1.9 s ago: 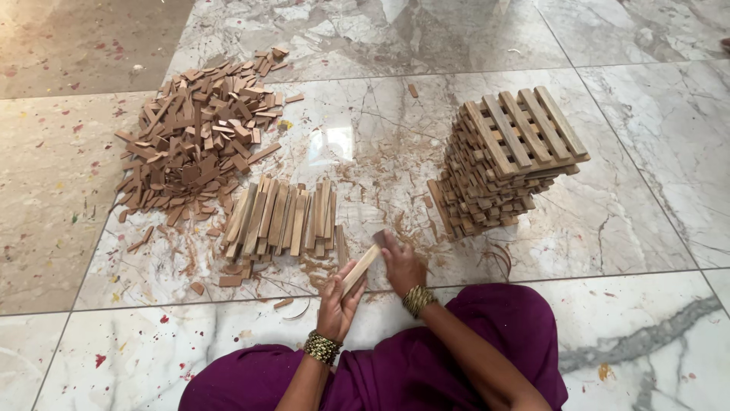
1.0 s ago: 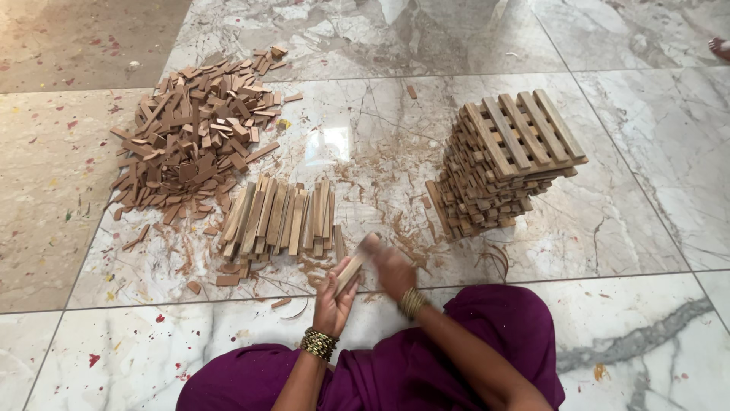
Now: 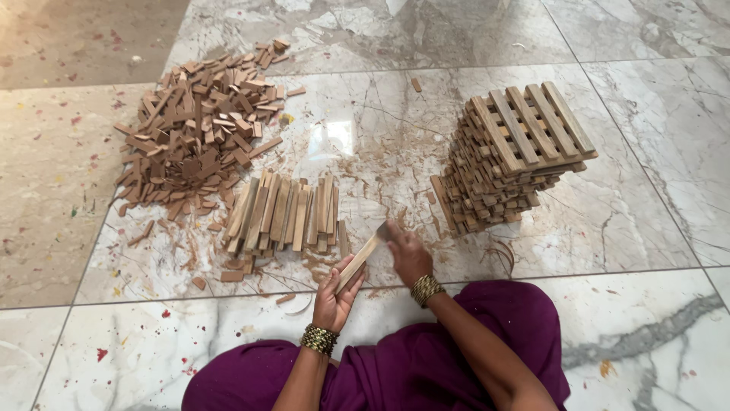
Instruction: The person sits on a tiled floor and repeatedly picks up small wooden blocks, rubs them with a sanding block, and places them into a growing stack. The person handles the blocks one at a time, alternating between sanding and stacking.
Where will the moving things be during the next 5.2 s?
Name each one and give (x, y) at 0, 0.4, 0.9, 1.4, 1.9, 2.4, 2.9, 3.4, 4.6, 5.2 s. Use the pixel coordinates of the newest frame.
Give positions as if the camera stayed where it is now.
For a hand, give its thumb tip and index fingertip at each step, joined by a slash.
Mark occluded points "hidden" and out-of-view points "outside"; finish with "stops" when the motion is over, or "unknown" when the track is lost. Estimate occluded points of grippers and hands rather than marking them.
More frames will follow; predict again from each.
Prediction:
dark brown sanding block: (387, 233) (408, 226) (411, 241) (352, 284) (382, 236) (417, 257) (371, 288) (395, 239) (494, 100) (411, 286)
light wooden stick: (358, 261) (381, 268) (378, 263) (367, 257) (356, 272) (375, 276) (379, 281) (397, 225) (519, 92) (514, 92)
left hand: (332, 267)/(351, 256) (360, 279)/(368, 274) (356, 274)/(371, 265) (346, 277)/(358, 267) (342, 279)/(358, 267) (349, 279)/(355, 288) (353, 276)/(358, 288) (321, 268)/(339, 268) (337, 261)/(341, 261) (330, 247)/(316, 219)
right hand: (386, 247)/(385, 227) (403, 238)/(406, 227) (407, 257)/(413, 235) (364, 277)/(354, 261) (382, 254)/(371, 237) (413, 253)/(401, 254) (389, 291)/(375, 275) (397, 229)/(395, 218) (508, 110)/(498, 90) (402, 294)/(391, 279)

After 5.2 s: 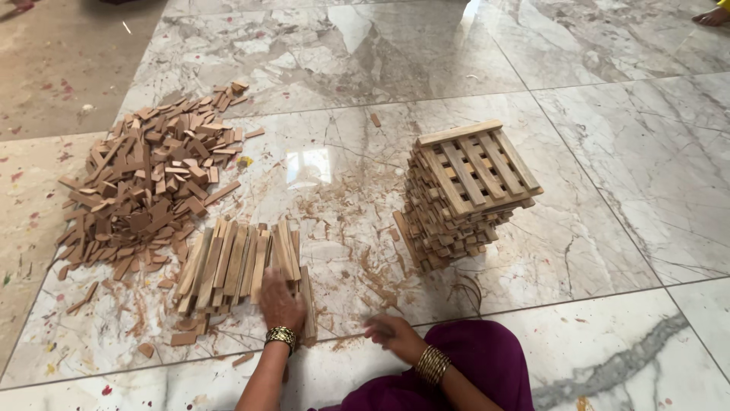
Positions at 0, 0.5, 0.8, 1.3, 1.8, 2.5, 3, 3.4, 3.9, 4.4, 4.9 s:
dark brown sanding block: (382, 329) (400, 292) (399, 292) (397, 282) (336, 308) (328, 317) (354, 276) (328, 311) (383, 266) (388, 267) (324, 310)
light wooden stick: (289, 250) (276, 269) (264, 284) (325, 300) (324, 305) (330, 303) (327, 315) (341, 293) (339, 306) (362, 320) (333, 297)
left hand: (298, 291)/(280, 263) (291, 298)/(297, 289) (269, 299)/(271, 283) (311, 320)/(313, 311) (301, 311)/(324, 301) (308, 312)/(334, 304) (306, 310)/(330, 300) (309, 312)/(330, 300) (307, 312)/(320, 307) (364, 347)/(361, 308) (308, 305)/(328, 294)
right hand: (373, 339)/(362, 322) (388, 304)/(386, 295) (388, 300)/(385, 294) (384, 290)/(381, 291) (339, 303)/(343, 285) (340, 297)/(344, 286) (348, 291)/(352, 284) (340, 296)/(340, 280) (374, 274)/(375, 276) (376, 278)/(380, 281) (330, 304)/(325, 287)

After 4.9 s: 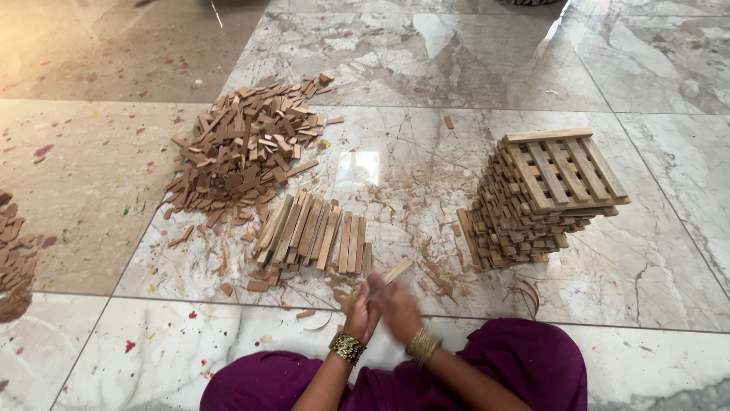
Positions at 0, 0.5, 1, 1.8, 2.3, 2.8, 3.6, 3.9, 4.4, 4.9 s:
dark brown sanding block: (378, 288) (407, 257) (424, 270) (453, 274) (431, 273) (417, 272) (415, 273) (421, 275) (429, 278) (436, 277)
light wooden stick: (388, 277) (380, 284) (395, 277) (388, 288) (478, 164) (559, 149) stops
left hand: (363, 281)/(381, 276) (352, 284)/(374, 275) (361, 284)/(380, 280) (362, 286)/(373, 297) (446, 200)/(440, 183) (515, 170)/(512, 160) (515, 168)/(507, 164) (472, 181)/(460, 172) (328, 267)/(307, 241) (336, 264)/(322, 236)
right hand: (384, 283)/(382, 267) (402, 275)/(396, 256) (425, 260)/(425, 246) (455, 274)/(455, 265) (436, 275)/(432, 268) (422, 276)/(417, 270) (421, 276)/(416, 270) (425, 278)/(421, 274) (433, 279)/(428, 275) (440, 280)/(437, 277)

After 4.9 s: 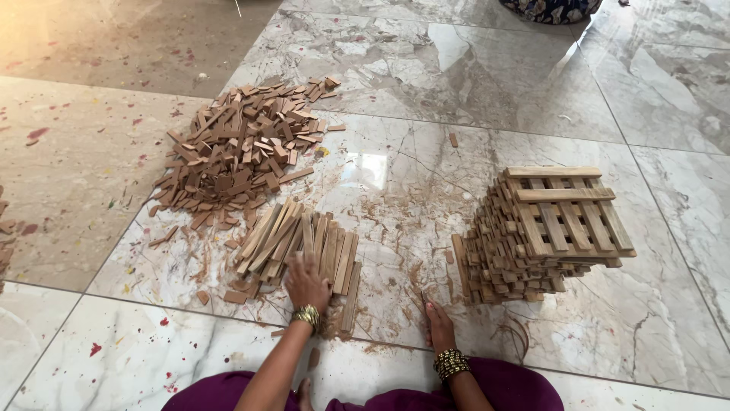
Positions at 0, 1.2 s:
dark brown sanding block: (425, 300) (426, 315)
light wooden stick: (308, 237) (327, 265)
left hand: (323, 278)/(311, 248) (314, 285)/(313, 273)

